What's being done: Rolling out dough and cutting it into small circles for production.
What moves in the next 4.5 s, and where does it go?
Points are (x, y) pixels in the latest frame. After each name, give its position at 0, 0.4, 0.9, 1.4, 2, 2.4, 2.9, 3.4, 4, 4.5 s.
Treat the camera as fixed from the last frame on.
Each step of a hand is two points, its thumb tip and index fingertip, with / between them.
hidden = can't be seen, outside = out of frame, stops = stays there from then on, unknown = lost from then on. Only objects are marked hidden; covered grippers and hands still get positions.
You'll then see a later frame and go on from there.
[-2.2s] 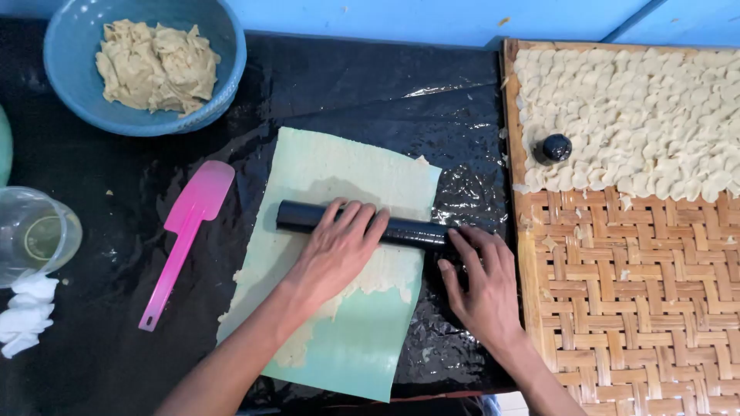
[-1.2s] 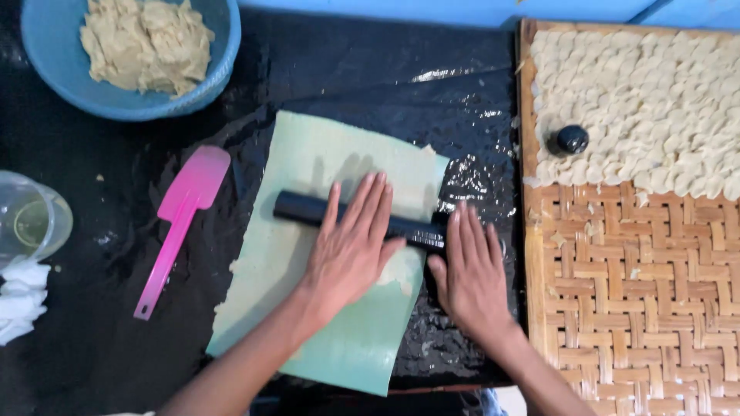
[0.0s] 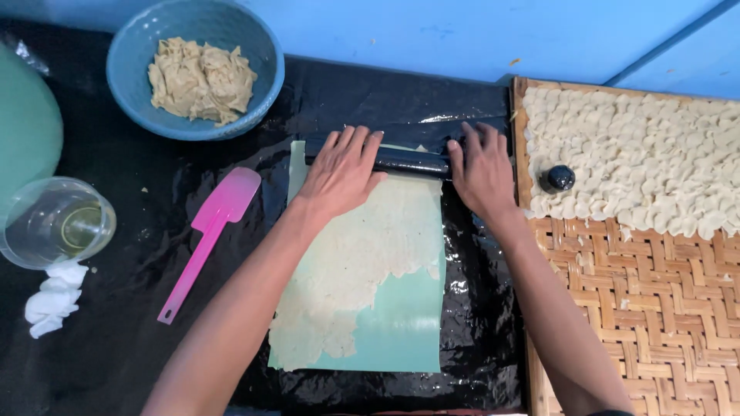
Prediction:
black rolling pin: (401, 161) (393, 194) (412, 204) stops
pink spatula: (212, 236) (212, 236) (223, 238) (174, 95) (230, 55) (185, 40) (185, 47) (181, 42) (218, 35) (177, 56)
left hand: (382, 177)/(377, 134) (382, 254)/(367, 196) (214, 284)/(199, 272) (164, 121)/(164, 100) outside/(215, 2) (176, 36)/(152, 13) (166, 49)/(166, 55) (171, 60)/(164, 58) (199, 20)/(196, 23) (183, 71)/(176, 54)
right hand: (454, 144)/(466, 124) (435, 227)/(457, 184) (449, 169)/(458, 143) (440, 150)/(452, 133) (437, 155)/(452, 138) (436, 156)/(449, 141) stops

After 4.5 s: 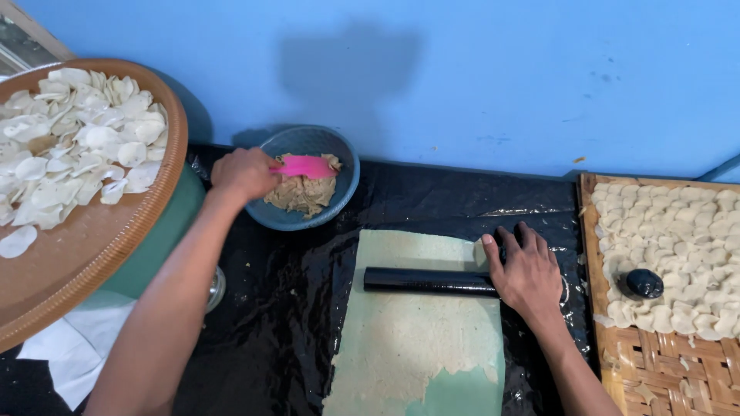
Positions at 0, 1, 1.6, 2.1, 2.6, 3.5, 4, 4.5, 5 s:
black rolling pin: (465, 284) (446, 280) (448, 281) (449, 281) (449, 282) (451, 278) (447, 293) (434, 303) (446, 332)
pink spatula: (280, 169) (385, 329) (407, 388) (385, 379) outside (295, 294) (285, 306) stops
green mat with rolled dough sheet: (417, 334) (417, 334) (417, 334) (417, 334) (417, 334) (417, 334) (407, 368) (399, 318) (398, 311)
small lump of dough: hidden (475, 313) (501, 370) (491, 369) (495, 368) (450, 352) stops
left hand: (282, 178)/(279, 167) (373, 351)/(376, 329) (368, 388)/(405, 374) (344, 378)/(381, 365) (383, 412)/(422, 400) (334, 315)/(328, 281) (422, 306)/(431, 277) (403, 322)/(416, 285) (407, 346)/(431, 312)
right hand: (487, 240)/(503, 227) (480, 227)/(502, 216) (477, 229)/(498, 217) (476, 228)/(496, 218) (478, 228)/(497, 221) (510, 226)/(508, 225) outside outside/(441, 389) (489, 307)/(492, 276)

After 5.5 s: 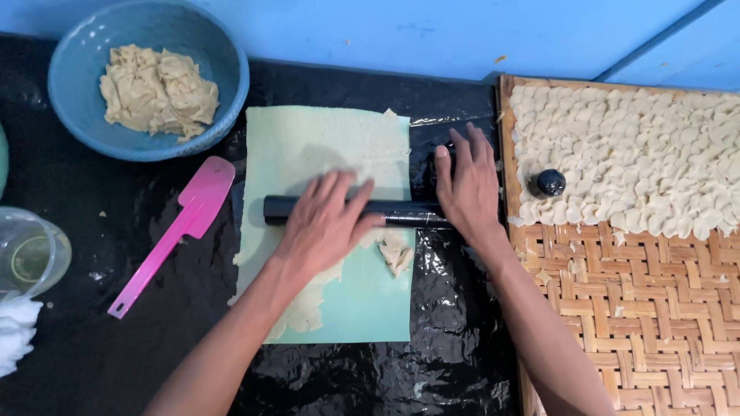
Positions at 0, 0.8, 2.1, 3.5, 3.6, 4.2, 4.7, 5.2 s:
black rolling pin: (377, 213) (373, 258) (368, 274) (367, 273) (367, 277) (374, 248) (377, 235) (381, 248)
left hand: (381, 221)/(367, 181) (362, 292)/(370, 244) (385, 283)/(363, 219) (339, 308)/(371, 269) (334, 291)/(356, 258) (379, 261)/(361, 212) (390, 215)/(366, 167) (354, 263)/(375, 229)
right hand: (439, 152)/(454, 130) (413, 260)/(432, 218) (425, 259)/(446, 219) (432, 302)/(446, 263) (432, 303)/(446, 263) (427, 254)/(443, 213) (429, 218)/(451, 180) (433, 261)/(448, 222)

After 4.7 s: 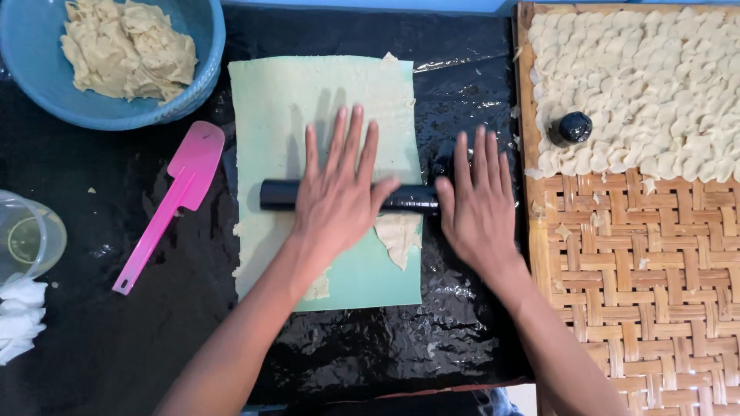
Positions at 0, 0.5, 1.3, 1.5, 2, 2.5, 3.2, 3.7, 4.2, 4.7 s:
black rolling pin: (384, 198) (389, 212) (391, 175) (389, 200) (398, 200) (390, 214) (390, 176) (385, 187) (380, 206) (382, 219)
green mat with rolled dough sheet: (327, 183) (327, 183) (327, 183) (327, 183) (327, 183) (327, 183) (324, 141) (320, 137) stops
left hand: (397, 177)/(371, 122) (359, 229)/(381, 192) (399, 145)/(368, 94) (391, 212)/(370, 158) (368, 213)/(383, 178) (360, 259)/(380, 210) (336, 197)/(369, 154) (377, 206)/(372, 152) (380, 228)/(357, 170) (351, 231)/(358, 197)
right hand: (441, 178)/(466, 136) (445, 225)/(462, 183) (448, 146)/(467, 109) (448, 215)/(475, 167) (458, 185)/(467, 148) (443, 240)/(467, 194) (402, 272)/(393, 249) (431, 156)/(439, 119) (433, 166)/(452, 122) (437, 224)/(452, 180)

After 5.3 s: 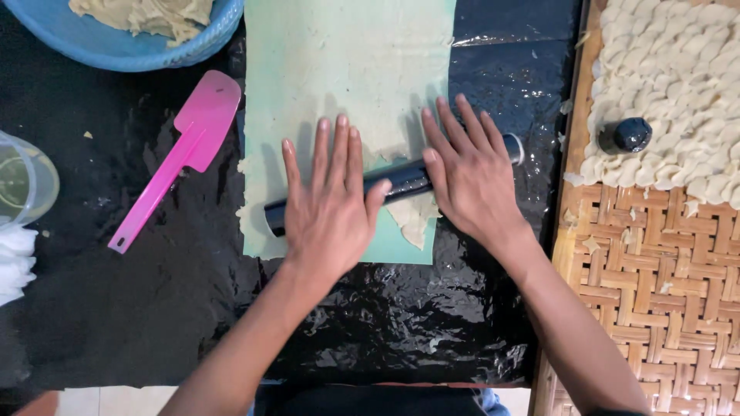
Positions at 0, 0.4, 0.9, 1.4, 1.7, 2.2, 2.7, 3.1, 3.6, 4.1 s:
black rolling pin: (393, 184) (390, 163) (399, 173) (402, 208) (399, 177) (397, 153) (403, 217) (418, 180) (416, 128) (416, 185)
left hand: (386, 184)/(349, 130) (378, 133)/(324, 68) (405, 192)/(371, 135) (410, 249)/(378, 194) (409, 184)/(366, 127) (401, 105)/(360, 41) (367, 229)/(382, 190) (385, 194)/(401, 158) (418, 102)/(391, 36) (370, 197)/(390, 159)
right hand: (430, 151)/(428, 108) (407, 94)/(429, 34) (429, 123)/(446, 68) (432, 187)/(457, 132) (428, 126)/(446, 73) (442, 57)/(467, 16) (451, 222)/(480, 171) (484, 170)/(501, 132) (474, 93)/(498, 51) (471, 229)/(495, 185)

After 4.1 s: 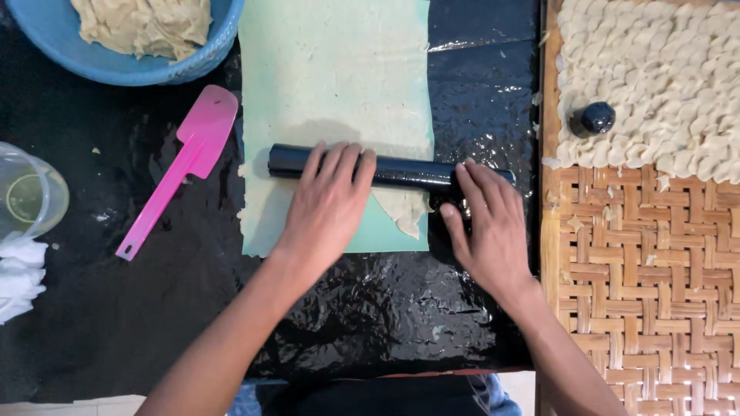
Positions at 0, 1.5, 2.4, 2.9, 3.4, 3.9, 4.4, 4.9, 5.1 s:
black rolling pin: (392, 172) (390, 198) (356, 168) (377, 183) (394, 184) (395, 188) (399, 111) (397, 160) (399, 177)
small lump of dough: (402, 208) (402, 208) (400, 190) (403, 146) stops
left hand: (352, 187)/(367, 151) (359, 215)/(368, 192) (326, 212)/(307, 177) (349, 204)/(346, 172) (394, 177)/(376, 127) (396, 183)/(368, 129) (391, 33)/outside (390, 164)/(360, 110) (374, 201)/(368, 150)
right hand: (446, 208)/(464, 166) (428, 251)/(433, 232) (421, 166)/(433, 160) (551, 133)/(541, 123) (441, 155)/(454, 115) (440, 165)/(461, 120) (466, 22)/(480, 1) (446, 156)/(475, 111) (443, 197)/(475, 147)

